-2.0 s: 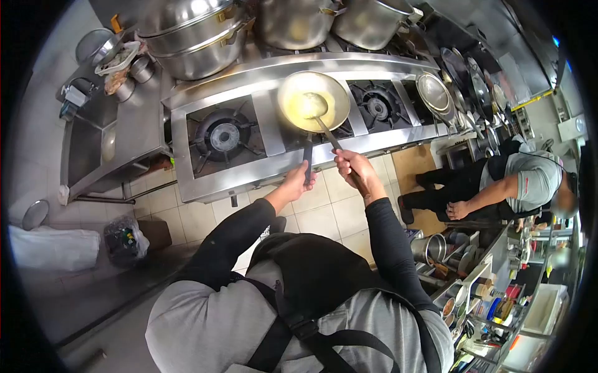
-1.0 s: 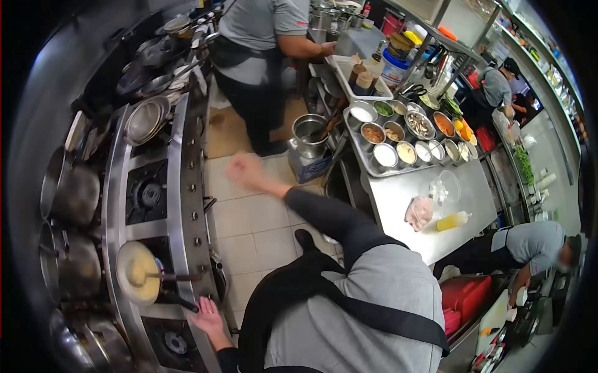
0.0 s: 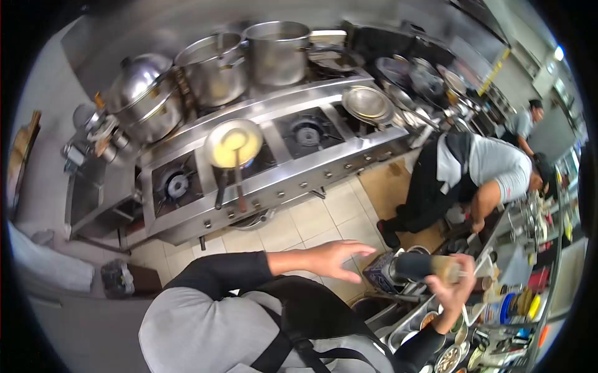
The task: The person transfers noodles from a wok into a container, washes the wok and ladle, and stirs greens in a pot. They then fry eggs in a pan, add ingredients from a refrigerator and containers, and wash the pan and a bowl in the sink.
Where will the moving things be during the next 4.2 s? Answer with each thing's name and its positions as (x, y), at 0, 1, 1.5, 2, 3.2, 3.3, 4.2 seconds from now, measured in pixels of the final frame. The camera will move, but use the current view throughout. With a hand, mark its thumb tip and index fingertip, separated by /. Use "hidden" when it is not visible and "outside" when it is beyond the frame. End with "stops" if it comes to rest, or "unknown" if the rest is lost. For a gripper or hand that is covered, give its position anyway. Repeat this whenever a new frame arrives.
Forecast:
long-handled metal ladle: (238, 171) (250, 157) (231, 161) (252, 154) (247, 167) stops
seasoning shaker with dark base: (427, 268) (188, 140) (180, 135) (185, 134) (183, 139) (188, 141) (498, 298)
left hand: (357, 280)/(374, 248) (196, 156)/(200, 146) (186, 149)/(189, 138) (192, 151)/(197, 135) (197, 155)/(190, 142) (195, 154)/(188, 142) (365, 278)/(374, 267)
right hand: (426, 278)/(454, 259) (256, 187)/(259, 178) (236, 174)/(235, 177) (253, 183)/(260, 176) (247, 183)/(251, 182) (248, 183)/(248, 188) (486, 287)/(496, 297)

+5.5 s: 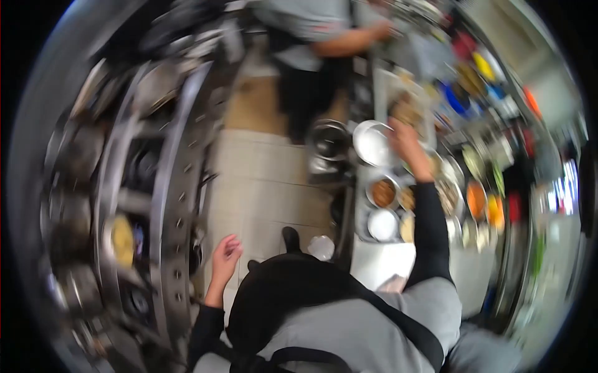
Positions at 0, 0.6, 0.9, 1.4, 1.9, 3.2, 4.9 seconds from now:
small steel bowl with white contents: (375, 144) (201, 280) (169, 321) (129, 329) (119, 328) (120, 356) outside
left hand: (241, 248)/(236, 236) (211, 336)/(206, 331) (205, 363)/(201, 359) (142, 352)/(139, 346) (130, 343)/(121, 340) (105, 358)/(107, 359) outside
right hand: (389, 131)/(390, 126) (191, 263)/(194, 258) (160, 311)/(162, 309) (118, 321)/(118, 318) (112, 320)/(112, 318) (117, 353)/(117, 352) (112, 372)/(111, 368)

